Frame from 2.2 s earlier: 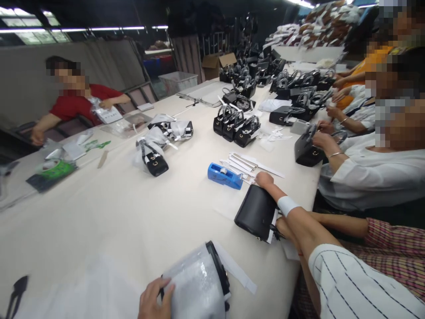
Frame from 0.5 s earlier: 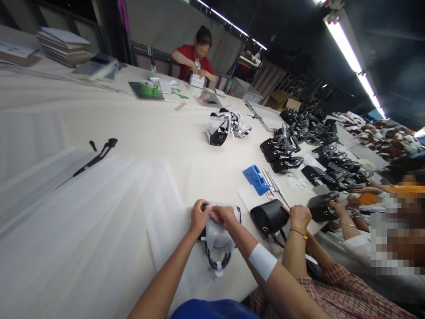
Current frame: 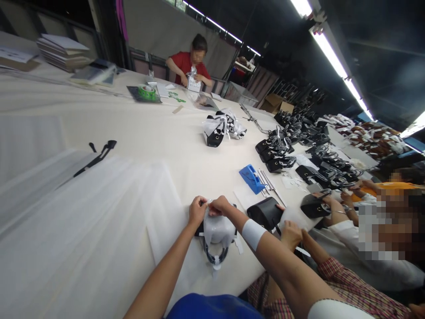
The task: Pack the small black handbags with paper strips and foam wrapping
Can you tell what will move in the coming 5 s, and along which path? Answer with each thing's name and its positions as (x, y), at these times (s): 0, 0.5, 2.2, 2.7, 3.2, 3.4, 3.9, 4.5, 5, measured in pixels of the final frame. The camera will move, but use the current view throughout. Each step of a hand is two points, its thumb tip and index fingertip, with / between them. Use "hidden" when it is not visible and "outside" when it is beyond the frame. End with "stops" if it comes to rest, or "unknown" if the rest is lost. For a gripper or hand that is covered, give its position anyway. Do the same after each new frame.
small black handbag wrapped in white foam: (218, 230) (218, 229) hidden hidden (213, 206) stops
small black handbag wrapped in white foam: (213, 132) (213, 132) (209, 133) (208, 134) (201, 151) (199, 163) (204, 171) stops

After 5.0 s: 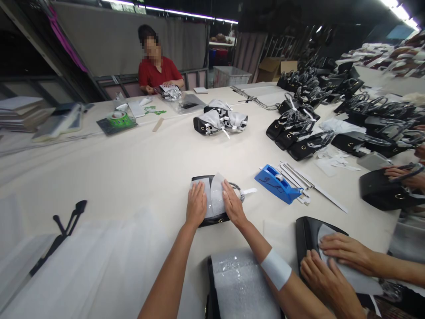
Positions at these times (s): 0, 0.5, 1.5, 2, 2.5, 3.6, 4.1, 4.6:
left hand: (189, 195)/(189, 183) (189, 196)/(190, 183) (189, 193)/(187, 181) (195, 195)/(191, 183) (193, 195)/(191, 183) (192, 194)/(184, 182) (184, 187)/(183, 181) (184, 197)/(181, 184)
right hand: (210, 193)/(207, 182) (200, 197)/(201, 185) (198, 195)/(195, 184) (198, 196)/(195, 183) (197, 196)/(192, 183) (196, 196)/(195, 182) (201, 190)/(197, 182) (198, 193)/(196, 182)

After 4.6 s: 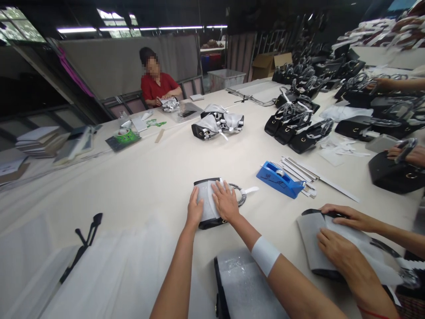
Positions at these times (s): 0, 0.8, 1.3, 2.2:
left hand: (187, 200)/(183, 188) (192, 195)/(183, 187) (189, 197)/(182, 188) (198, 204)/(181, 196)

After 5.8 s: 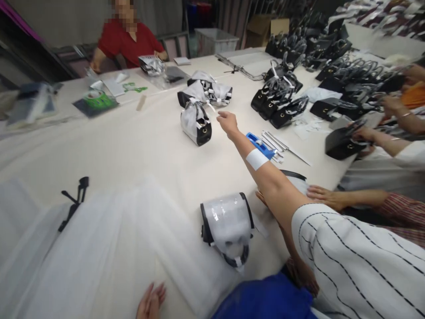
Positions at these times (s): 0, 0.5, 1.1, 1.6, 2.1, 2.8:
small black handbag wrapped in white foam: (227, 223) (236, 234) (235, 237) (235, 223) (237, 210) (212, 201)
left hand: (143, 292)/(141, 285) (200, 247)/(188, 232) (212, 271)/(213, 255) (224, 245)/(231, 233) (212, 204)/(219, 195) (189, 178)/(190, 174)
right hand: (203, 119)/(203, 114) (244, 211)/(241, 201) (241, 271)/(238, 263) (247, 258)/(240, 247) (241, 200)/(237, 190) (222, 226)/(216, 221)

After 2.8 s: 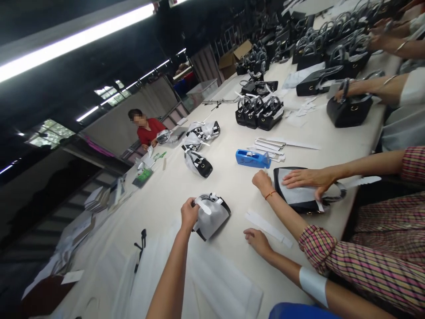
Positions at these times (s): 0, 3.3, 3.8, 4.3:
small black handbag wrapped in white foam: (212, 216) (172, 177) stops
small black handbag with paper-wrapped handles: (271, 115) (271, 115) (271, 115) (260, 106)
right hand: (234, 237)/(228, 234) (241, 123)/(242, 121) (252, 110)/(252, 107) (242, 84)/(241, 79)

